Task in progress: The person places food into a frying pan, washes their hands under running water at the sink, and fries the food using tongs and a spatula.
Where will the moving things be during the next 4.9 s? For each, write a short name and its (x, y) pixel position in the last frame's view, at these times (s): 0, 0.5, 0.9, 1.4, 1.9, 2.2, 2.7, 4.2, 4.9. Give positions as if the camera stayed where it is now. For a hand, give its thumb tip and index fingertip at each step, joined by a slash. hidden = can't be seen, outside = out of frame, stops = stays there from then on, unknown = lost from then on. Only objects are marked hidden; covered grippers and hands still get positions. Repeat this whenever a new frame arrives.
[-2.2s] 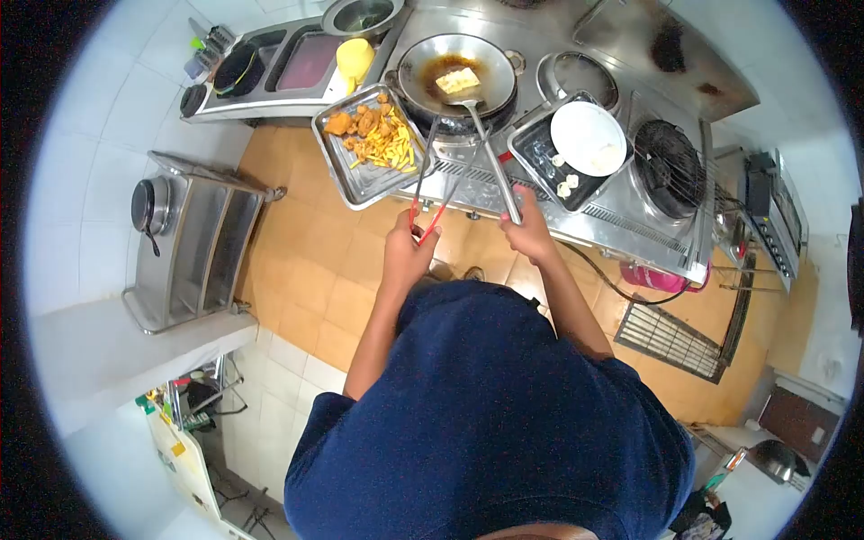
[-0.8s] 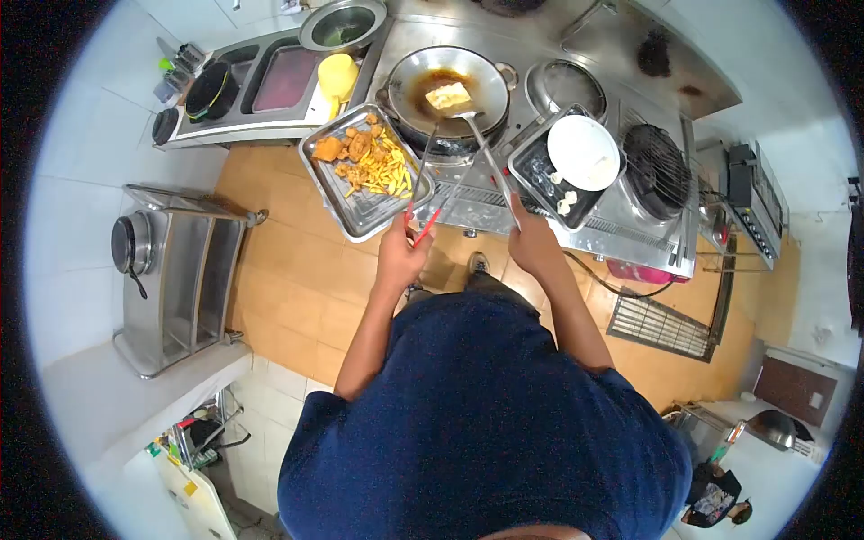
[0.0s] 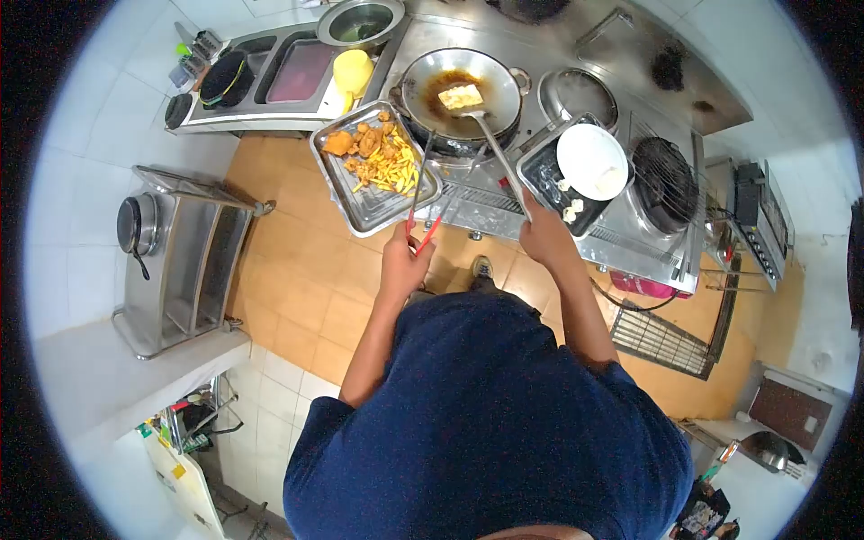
red-handled metal tongs: (432, 197) (435, 197) (435, 198) (441, 201) (442, 207) (438, 205) (443, 204) (450, 208) (453, 211)
left hand: (434, 243)/(416, 227) (435, 241)/(417, 225) (436, 245)/(420, 230) (438, 246)/(422, 230) (441, 244)/(425, 230) (439, 244)/(422, 231) (445, 246)/(431, 232) (449, 250)/(435, 232) (452, 251)/(436, 236)
right hand: (528, 224)/(527, 189) (532, 224)/(530, 187) (528, 231)/(528, 193) (527, 233)/(526, 196) (526, 237)/(524, 198) (523, 239)/(523, 199) (524, 239)/(522, 203) (519, 243)/(521, 204) (520, 246)/(522, 206)

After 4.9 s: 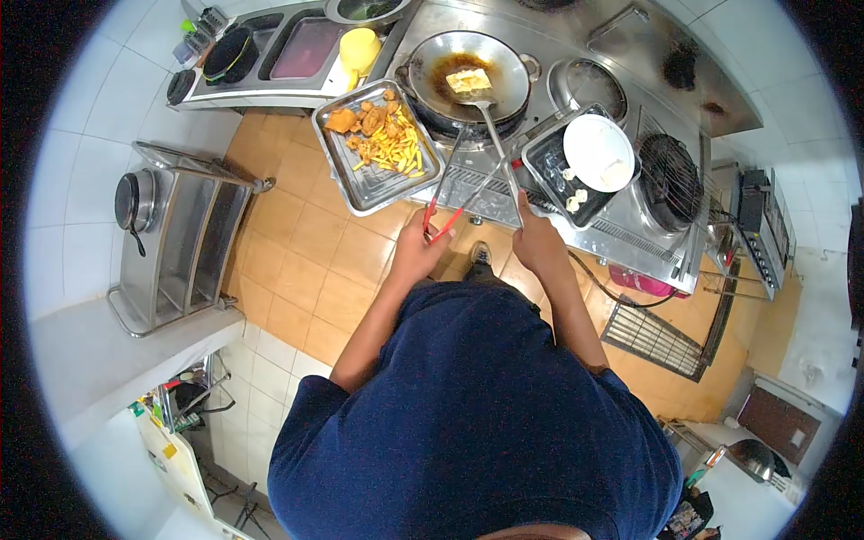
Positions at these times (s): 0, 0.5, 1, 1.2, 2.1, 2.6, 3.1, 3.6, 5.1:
red-handled metal tongs: (455, 193) (458, 192) (461, 193) (461, 194) (453, 189) (452, 187) (450, 187) (451, 186) (447, 177)
long metal spatula: (502, 154) (503, 155) (503, 156) (505, 156) (505, 152) (502, 149) (505, 151) (510, 156) (518, 145)

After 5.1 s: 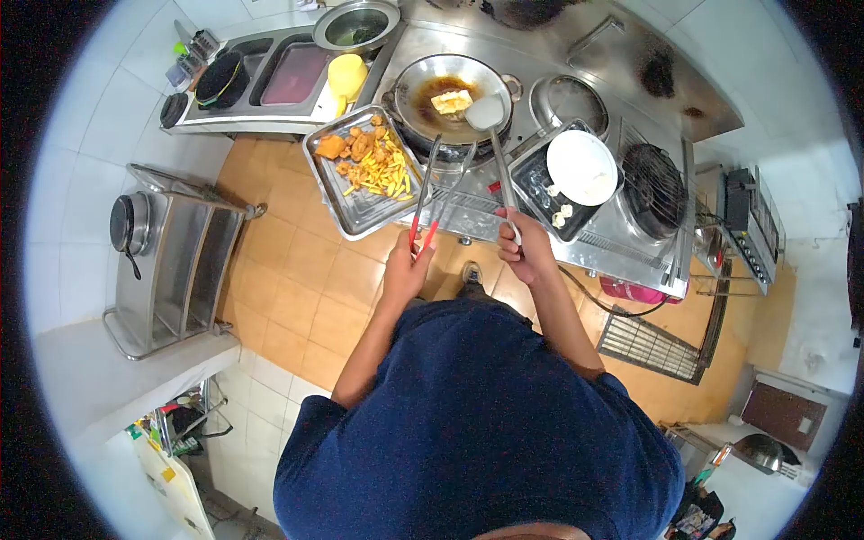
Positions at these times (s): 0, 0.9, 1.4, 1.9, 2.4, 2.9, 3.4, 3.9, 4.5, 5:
red-handled metal tongs: (435, 200) (404, 194) (407, 197) (435, 183) (434, 165) (431, 145) (425, 144) (419, 149) (396, 155) (412, 153)
long metal spatula: (501, 165) (472, 144) (475, 154) (484, 144) (496, 148) (487, 142) (477, 144) (487, 147) (468, 133) (491, 125)
golden rectangular piece of tofu: (451, 101) (427, 102) (435, 95) (448, 88) (460, 92) (454, 85) (450, 82) (456, 82) (415, 94) (438, 91)
left hand: (432, 245)/(420, 243) (400, 244)/(384, 223) (402, 243)/(388, 231) (436, 229)/(419, 224) (442, 205)/(423, 203) (432, 186)/(413, 184) (425, 180)/(407, 181) (418, 178)/(401, 180) (399, 190)/(384, 191) (405, 189)/(391, 182)
right hand: (512, 210)/(499, 214) (504, 153)/(483, 162) (505, 189)/(494, 191) (510, 187)/(502, 186) (524, 195)/(515, 193) (517, 189)/(507, 187) (491, 188)/(496, 198) (503, 198)/(505, 204) (525, 197)/(526, 188) (534, 199)/(534, 184)

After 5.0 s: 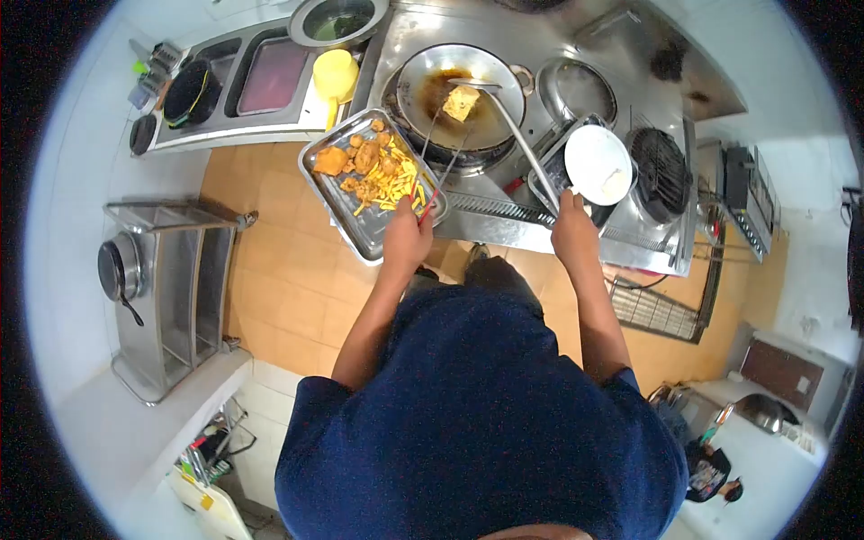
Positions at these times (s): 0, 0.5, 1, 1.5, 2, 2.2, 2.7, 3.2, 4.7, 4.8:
red-handled metal tongs: (432, 171) (434, 173) (441, 170) (451, 175) (461, 161) (455, 158) (461, 163) (495, 124) (483, 149) (482, 148)
long metal spatula: (518, 138) (536, 136) (550, 155) (545, 143) (563, 140) (564, 141) (565, 150) (559, 158) (553, 169) (553, 169)
left hand: (430, 213)/(412, 204) (430, 215)/(412, 209) (442, 214)/(422, 212) (455, 214)/(433, 214) (462, 210)/(453, 213) (458, 209)/(449, 213) (464, 214)/(455, 216) (500, 186)/(496, 194) (477, 193)/(492, 203) (478, 193)/(492, 203)
right hand: (566, 218)/(566, 202) (560, 205)/(568, 189) (565, 219)/(572, 210) (557, 212)/(561, 210) (565, 195)/(562, 189) (567, 191)/(562, 186) (568, 183)/(556, 189) (560, 187)/(527, 183) (550, 203)/(538, 208) (551, 207)/(543, 212)

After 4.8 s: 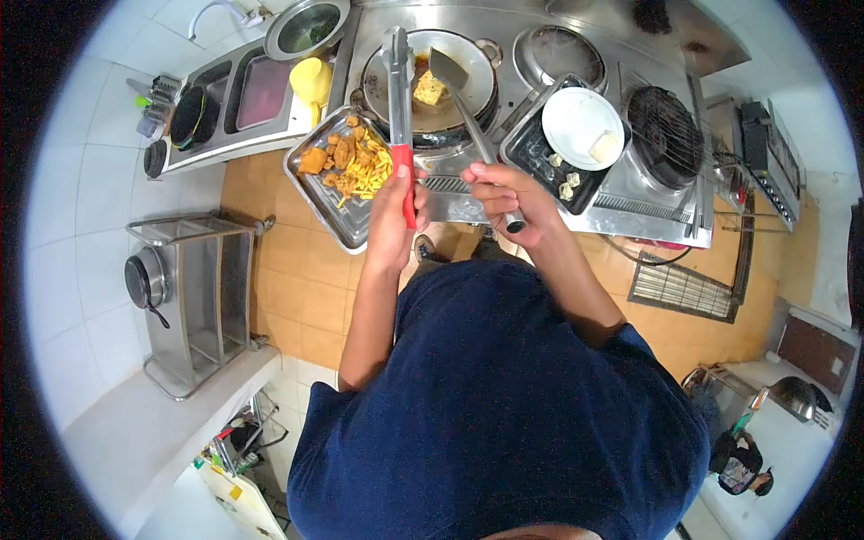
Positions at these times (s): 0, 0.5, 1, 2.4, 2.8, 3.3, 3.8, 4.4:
red-handled metal tongs: (401, 124) (417, 121) (378, 140) (380, 152) (385, 152) (385, 153) (380, 156) (395, 168)
long metal spatula: (474, 130) (476, 130) (487, 128) (459, 125) (461, 126) (462, 128) (471, 115) (497, 113)
left hand: (402, 169)/(424, 177) (415, 171)/(435, 179) (386, 182)/(390, 194) (389, 189)/(390, 199) (395, 191)/(393, 196) (394, 192)/(393, 197) (391, 193)/(391, 198) (405, 202)/(394, 207)
right hand: (476, 170)/(471, 177) (473, 176)/(475, 174) (504, 186)/(507, 189) (495, 178)/(493, 153) (497, 179)/(496, 154) (499, 179)/(495, 154) (510, 167)/(508, 144) (544, 182)/(544, 152)

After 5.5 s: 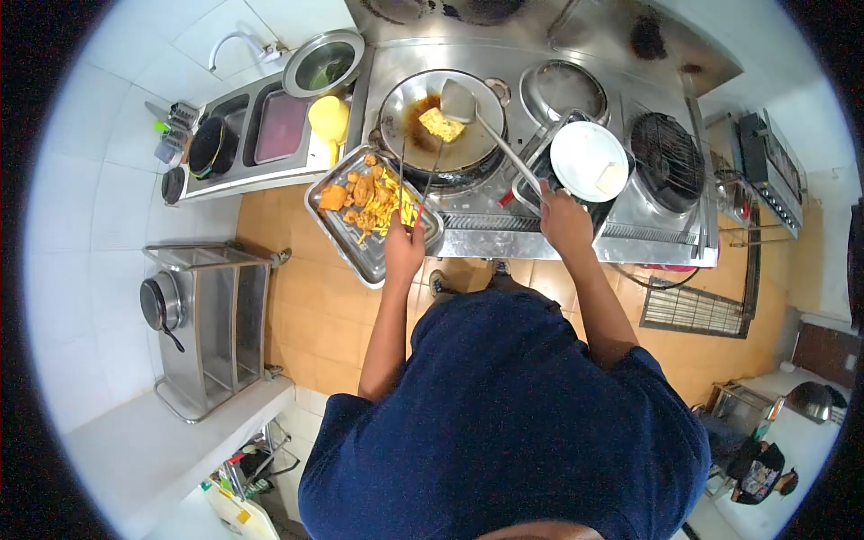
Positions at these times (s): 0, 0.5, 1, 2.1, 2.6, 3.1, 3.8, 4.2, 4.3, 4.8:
red-handled metal tongs: (414, 186) (417, 182) (413, 179) (411, 183) (413, 185) (409, 189) (423, 162) (421, 180) (422, 182) (412, 177)
long metal spatula: (502, 146) (519, 144) (505, 155) (495, 157) (495, 156) (510, 154) (538, 118) (543, 78) (539, 78) (519, 76)
left hand: (421, 224)/(406, 214) (421, 216)/(404, 207) (418, 216)/(401, 206) (415, 216)/(398, 203) (416, 219)/(395, 203) (413, 222)/(396, 207) (433, 197)/(428, 198) (430, 210)/(424, 213) (432, 211)/(423, 214) (420, 205)/(406, 207)
right hand: (547, 208)/(544, 182) (550, 205)/(550, 182) (534, 214)/(537, 193) (522, 219)/(527, 195) (524, 218)/(528, 195) (535, 215)/(540, 192) (594, 170)/(597, 159) (603, 81)/(600, 69) (598, 71)/(594, 58) (565, 49)/(573, 36)

